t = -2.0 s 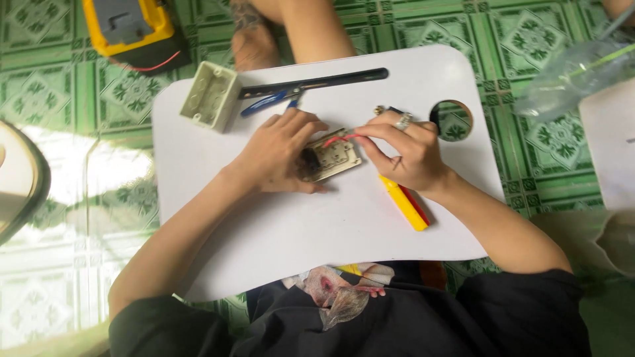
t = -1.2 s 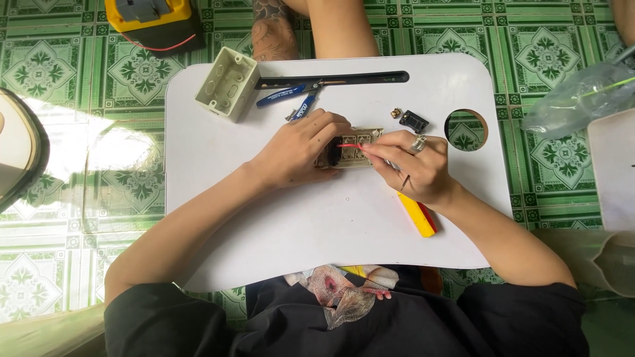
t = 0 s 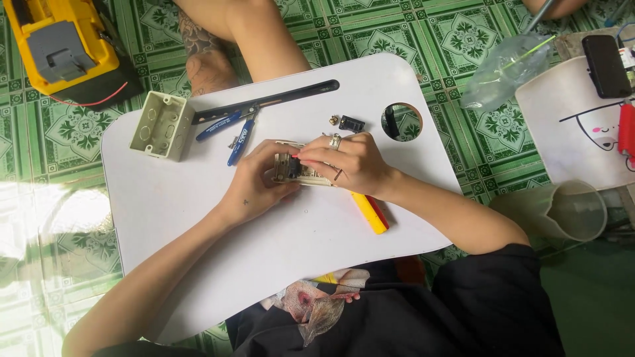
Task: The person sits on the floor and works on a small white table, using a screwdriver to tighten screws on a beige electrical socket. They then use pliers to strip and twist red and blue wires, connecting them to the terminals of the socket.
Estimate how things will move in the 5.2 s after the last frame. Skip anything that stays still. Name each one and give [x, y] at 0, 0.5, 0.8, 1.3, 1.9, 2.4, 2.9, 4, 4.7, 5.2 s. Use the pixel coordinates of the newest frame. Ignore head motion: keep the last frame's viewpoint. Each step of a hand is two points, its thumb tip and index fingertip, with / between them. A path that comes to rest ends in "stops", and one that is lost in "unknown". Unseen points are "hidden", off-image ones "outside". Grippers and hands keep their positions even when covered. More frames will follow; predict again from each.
small green-handled screwdriver: hidden hidden hidden hidden [340, 131] [306, 145] [305, 151] [310, 148] hidden hidden
left hand: [296, 186]/[299, 155] [294, 162]/[297, 151] [291, 159]/[291, 157] [295, 161]/[295, 156] [287, 156]/[288, 154] [278, 151]/[281, 151] [284, 154]/[287, 153] stops
right hand: [303, 156]/[299, 158] [302, 155]/[299, 156] [302, 157]/[299, 157] [304, 154]/[300, 157] [338, 140]/[340, 125] [319, 144]/[320, 148] [317, 146]/[312, 151] stops

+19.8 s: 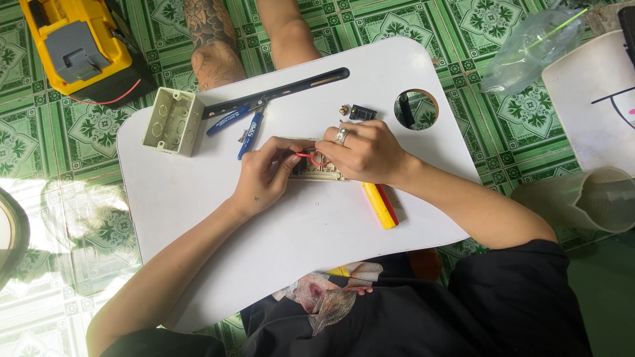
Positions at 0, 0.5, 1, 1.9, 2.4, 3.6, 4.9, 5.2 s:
short blue wire: hidden hidden hidden [273, 150] [269, 136] [286, 150] [293, 172] [296, 172]
small green-handled screwdriver: hidden hidden hidden [341, 131] [340, 128] [345, 121] [341, 169] [342, 170]
left hand: [297, 155]/[299, 152] [299, 157]/[303, 156] [303, 155]/[305, 152] [258, 144]/[267, 142] [261, 143]/[267, 142] [281, 166]/[282, 134] [292, 178]/[298, 155] [293, 179]/[299, 157]
right hand: [319, 141]/[325, 149] [318, 147]/[322, 151] [321, 147]/[325, 149] [331, 129]/[334, 131] [330, 128]/[333, 128] [336, 121]/[335, 122] [330, 169]/[331, 168] [329, 170]/[328, 168]

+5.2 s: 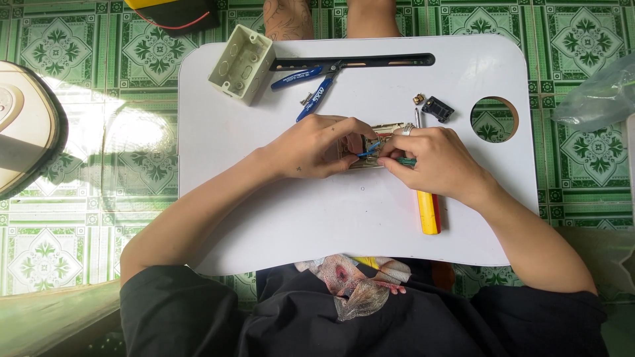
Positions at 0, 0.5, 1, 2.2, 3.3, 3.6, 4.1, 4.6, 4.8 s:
small green-handled screwdriver: [402, 161] [399, 161] [395, 163] [411, 143] [384, 157] stops
left hand: [354, 157]/[371, 136] [356, 159]/[370, 137] [356, 158]/[368, 138] [352, 163]/[354, 155] [352, 153]/[359, 137] stops
right hand: [388, 157]/[387, 155] [382, 160]/[384, 154] [380, 162]/[383, 161] [392, 170]/[396, 122] [386, 158]/[388, 157] [387, 155]/[387, 153] stops

